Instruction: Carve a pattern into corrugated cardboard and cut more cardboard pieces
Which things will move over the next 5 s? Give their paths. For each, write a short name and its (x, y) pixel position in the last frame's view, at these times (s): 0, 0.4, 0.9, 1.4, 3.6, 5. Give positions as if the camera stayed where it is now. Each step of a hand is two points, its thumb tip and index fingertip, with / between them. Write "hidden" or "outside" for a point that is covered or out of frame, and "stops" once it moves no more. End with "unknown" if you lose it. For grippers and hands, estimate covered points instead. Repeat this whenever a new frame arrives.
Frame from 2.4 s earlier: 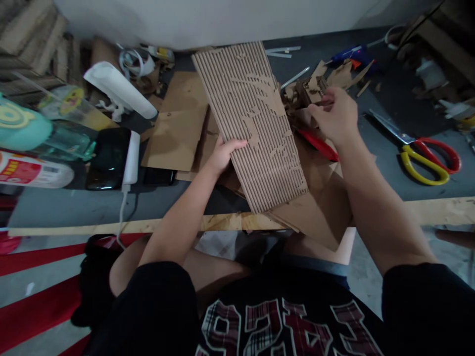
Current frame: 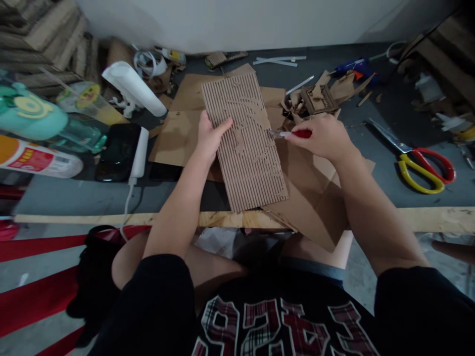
peeled corrugated cardboard panel: (245, 140) (248, 136) (246, 134) (244, 131) (247, 148) (249, 152)
red utility knife: (304, 133) (303, 131) (296, 132) (301, 126) hidden (304, 147)
left hand: (232, 118)/(218, 111) (229, 121)/(213, 111) (228, 121)/(213, 111) (224, 119)/(216, 109) (240, 129)/(234, 114) (244, 135)/(238, 117)
right hand: (286, 136)/(292, 136) (285, 130)/(294, 130) (280, 130)/(286, 124) (280, 129)/(284, 116) (274, 138)/(265, 143) (310, 107)/(313, 75)

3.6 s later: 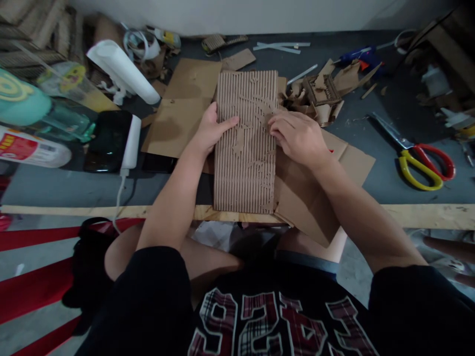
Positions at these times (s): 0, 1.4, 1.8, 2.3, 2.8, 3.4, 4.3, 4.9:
peeled corrugated cardboard panel: (246, 140) (247, 145) (243, 144) (247, 137) (245, 136) (252, 134) (253, 141) (253, 153)
red utility knife: hidden (305, 140) (300, 136) (307, 112) (297, 137) (293, 134) (308, 120) (320, 128)
left hand: (238, 120)/(232, 104) (242, 126)/(236, 107) (237, 120)/(231, 106) (234, 116)/(226, 106) (230, 112)/(217, 105) (234, 115)/(218, 105) (239, 117)/(227, 107) (252, 130)/(243, 113)
right hand: (273, 130)/(264, 135) (312, 97)/(317, 61) (286, 137)/(300, 126) (295, 118)/(300, 105) (290, 136)/(287, 122) (291, 135)/(287, 122) (292, 128)/(289, 115) (277, 156)/(272, 135)

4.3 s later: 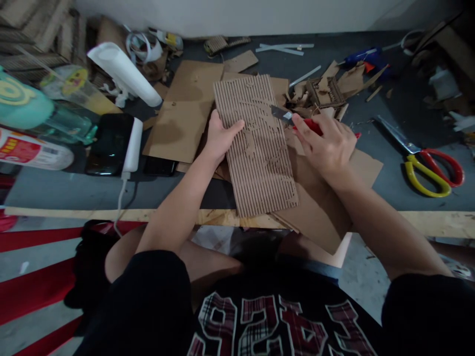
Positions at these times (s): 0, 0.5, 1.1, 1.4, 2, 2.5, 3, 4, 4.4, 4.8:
peeled corrugated cardboard panel: (255, 144) (254, 157) (252, 159) (252, 159) (252, 160) (255, 157) (252, 143) (261, 142) (260, 145) (252, 142)
red utility knife: (312, 125) (324, 133) (324, 133) (324, 133) (324, 133) (314, 131) (321, 110) (306, 138) (310, 141) (313, 142)
left hand: (241, 120)/(229, 110) (254, 134)/(245, 116) (255, 135)/(246, 118) (254, 136)/(245, 118) (256, 136)/(247, 119) (254, 134)/(246, 116) (245, 122)/(236, 104) (240, 119)/(226, 110) (241, 119)/(228, 111) (238, 119)/(229, 107)
right hand: (295, 132)/(292, 118) (279, 160)/(274, 139) (283, 148)/(280, 149) (281, 153)/(279, 152) (287, 143)/(282, 142) (300, 130)/(300, 124) (322, 113)/(314, 113) (303, 133)/(292, 127) (301, 133)/(294, 129) (302, 135)/(296, 134)

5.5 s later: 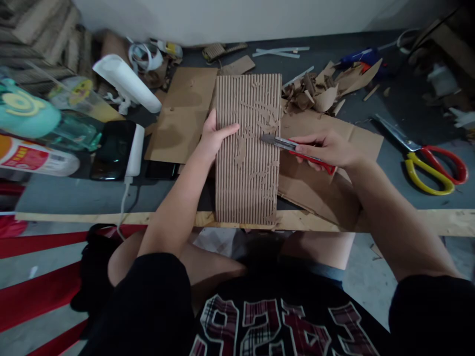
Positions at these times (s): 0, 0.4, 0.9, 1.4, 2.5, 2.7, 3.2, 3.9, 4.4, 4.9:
peeled corrugated cardboard panel: (248, 147) (245, 152) (242, 168) (242, 168) (242, 168) (242, 169) (245, 169) (243, 168) (245, 132) (252, 141)
red utility knife: (301, 152) (304, 132) (322, 148) (322, 148) (322, 148) (322, 148) (322, 148) (317, 145) (324, 115) (323, 114)
left hand: (238, 127)/(232, 108) (239, 130)/(234, 112) (248, 141)/(245, 124) (248, 142)/(245, 124) (249, 143)/(246, 124) (249, 143)/(247, 124) (249, 142)/(247, 123) (249, 144)/(248, 123) (226, 111)/(214, 97) (228, 120)/(227, 109)
right hand: (295, 150)/(285, 144) (302, 130)/(298, 125) (278, 156)/(269, 160) (279, 155)/(269, 158) (279, 151)/(271, 152) (277, 155)/(274, 155) (277, 149)/(275, 153) (287, 138)/(281, 132) (321, 113)/(311, 118) (323, 113)/(308, 108)

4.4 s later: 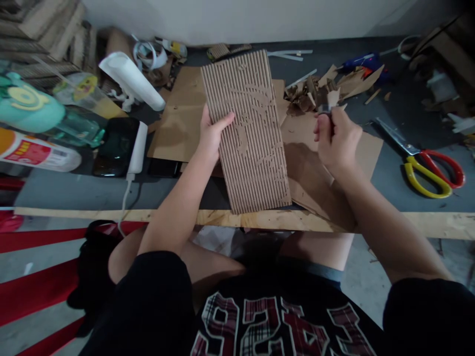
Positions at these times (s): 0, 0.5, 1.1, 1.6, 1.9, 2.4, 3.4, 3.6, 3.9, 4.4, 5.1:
peeled corrugated cardboard panel: (248, 133) (254, 141) (250, 153) (253, 152) (253, 153) (254, 150) (254, 146) (255, 147) (256, 144) (260, 149) (247, 114)
red utility knife: (327, 117) (326, 116) (314, 135) (309, 144) (308, 145) (300, 144) (301, 140) (302, 139) (305, 137) (310, 131) (361, 101)
left hand: (229, 111)/(218, 97) (231, 120)/(230, 109) (243, 130)/(241, 117) (244, 130)/(240, 116) (244, 130)/(240, 117) (243, 128)/(237, 115) (241, 126)/(235, 114) (243, 126)/(236, 114) (243, 127)/(236, 113) (250, 128)/(242, 115) (216, 108)/(204, 94)
right hand: (323, 115)/(313, 120) (325, 115)/(310, 110) (301, 137)/(299, 117) (297, 143)/(297, 132) (294, 143)/(297, 135) (288, 142)/(294, 134) (290, 137)/(294, 127) (291, 137)/(294, 128) (291, 136)/(296, 125) (301, 129)/(300, 115) (341, 106)/(338, 79)

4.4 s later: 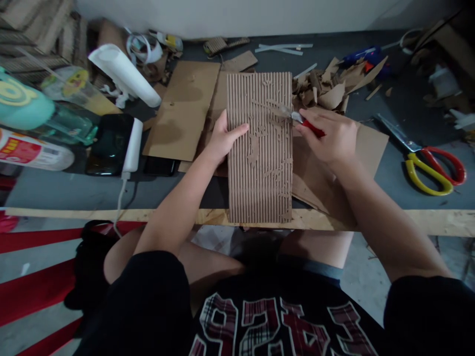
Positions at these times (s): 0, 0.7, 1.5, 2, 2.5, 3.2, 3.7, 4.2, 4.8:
peeled corrugated cardboard panel: (260, 146) (246, 110) (247, 114) (251, 121) (258, 125) (260, 129) (257, 127) (261, 134) (265, 142)
red utility knife: (312, 128) (365, 95) (267, 73) (273, 85) (288, 80) (278, 94) (280, 108) (291, 107) (307, 113)
left hand: (249, 125)/(241, 111) (214, 103)/(201, 90) (222, 111)/(199, 101) (226, 109)/(200, 99) (233, 116)/(218, 101) (238, 120)/(219, 100) (235, 115)/(219, 98) unknown
right hand: (301, 126)/(301, 112) (344, 102)/(340, 73) (266, 78)/(278, 75) (274, 89)/(288, 94) (286, 85)/(297, 85) (285, 98)/(293, 106) (289, 110)/(299, 118) (296, 115)/(298, 96) (299, 111)/(293, 111)

